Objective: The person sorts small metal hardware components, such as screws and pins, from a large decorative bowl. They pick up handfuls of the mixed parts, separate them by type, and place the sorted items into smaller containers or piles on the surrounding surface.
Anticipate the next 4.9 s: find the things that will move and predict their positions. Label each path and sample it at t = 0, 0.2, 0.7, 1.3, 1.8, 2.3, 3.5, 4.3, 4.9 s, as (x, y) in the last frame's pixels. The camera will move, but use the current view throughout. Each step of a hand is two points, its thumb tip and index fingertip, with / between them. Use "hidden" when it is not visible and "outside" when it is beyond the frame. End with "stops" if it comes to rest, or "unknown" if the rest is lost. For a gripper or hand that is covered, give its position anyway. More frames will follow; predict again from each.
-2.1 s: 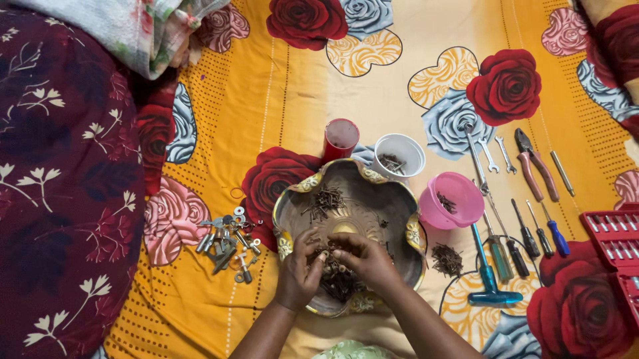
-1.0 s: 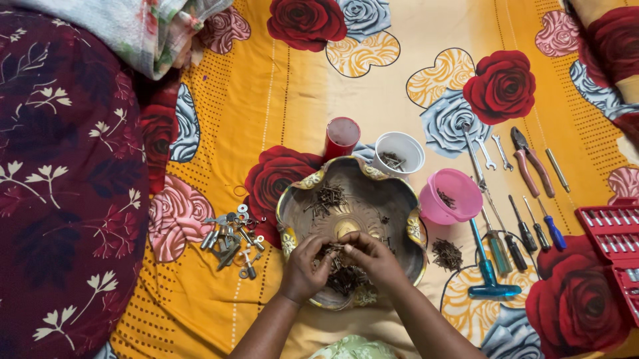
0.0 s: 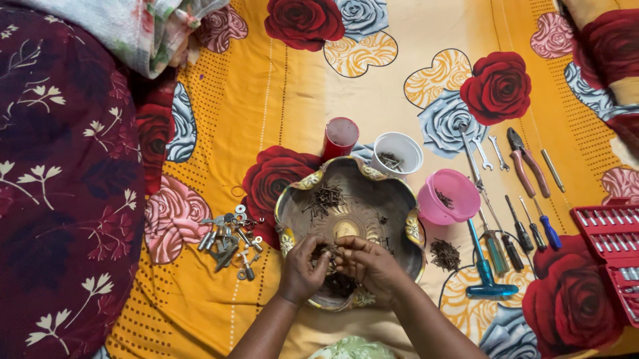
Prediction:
left hand: (326, 253)/(324, 242) (326, 253)/(323, 242) (327, 252)/(323, 243) (326, 255)/(322, 245) (330, 256)/(324, 247) (332, 251)/(322, 236) (329, 256)/(322, 238) (335, 254)/(321, 226) (335, 257)/(324, 227)
right hand: (348, 250)/(339, 242) (345, 251)/(339, 245) (349, 246)/(343, 248) (362, 236)/(354, 243) (353, 195)/(346, 202) (353, 242)/(343, 242) (350, 199)/(345, 202) (339, 246)/(332, 237) (343, 251)/(336, 244)

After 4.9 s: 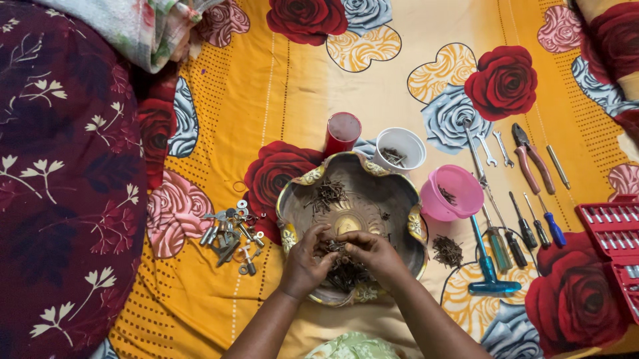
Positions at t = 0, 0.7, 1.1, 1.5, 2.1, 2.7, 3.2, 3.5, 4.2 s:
left hand: (338, 255)/(327, 225) (336, 257)/(329, 231) (341, 260)/(329, 233) (339, 251)/(331, 234) (334, 250)/(333, 234) (330, 250)/(332, 234) (328, 246)/(329, 235) (326, 244)/(328, 238) (317, 237)/(322, 234)
right hand: (345, 249)/(339, 241) (361, 224)/(362, 228) (353, 198)/(350, 192) (350, 247)/(342, 241) (349, 237)/(343, 244) (356, 241)/(342, 237) (345, 249)/(339, 240) (335, 258)/(332, 242) (334, 256)/(328, 252)

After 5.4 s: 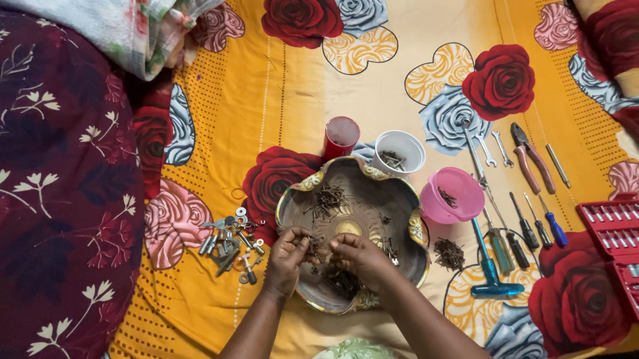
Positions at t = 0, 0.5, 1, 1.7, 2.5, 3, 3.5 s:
left hand: (306, 237)/(310, 234) (320, 247)/(318, 243) (319, 246)/(313, 242) (327, 249)/(323, 235) (333, 254)/(328, 231) (330, 252)/(324, 231) (336, 257)/(330, 236)
right hand: (334, 244)/(331, 245) (346, 219)/(347, 223) (355, 213)/(342, 222) (341, 244)/(337, 247) (343, 247)/(341, 241) (353, 238)/(350, 240) (345, 203)/(343, 205)

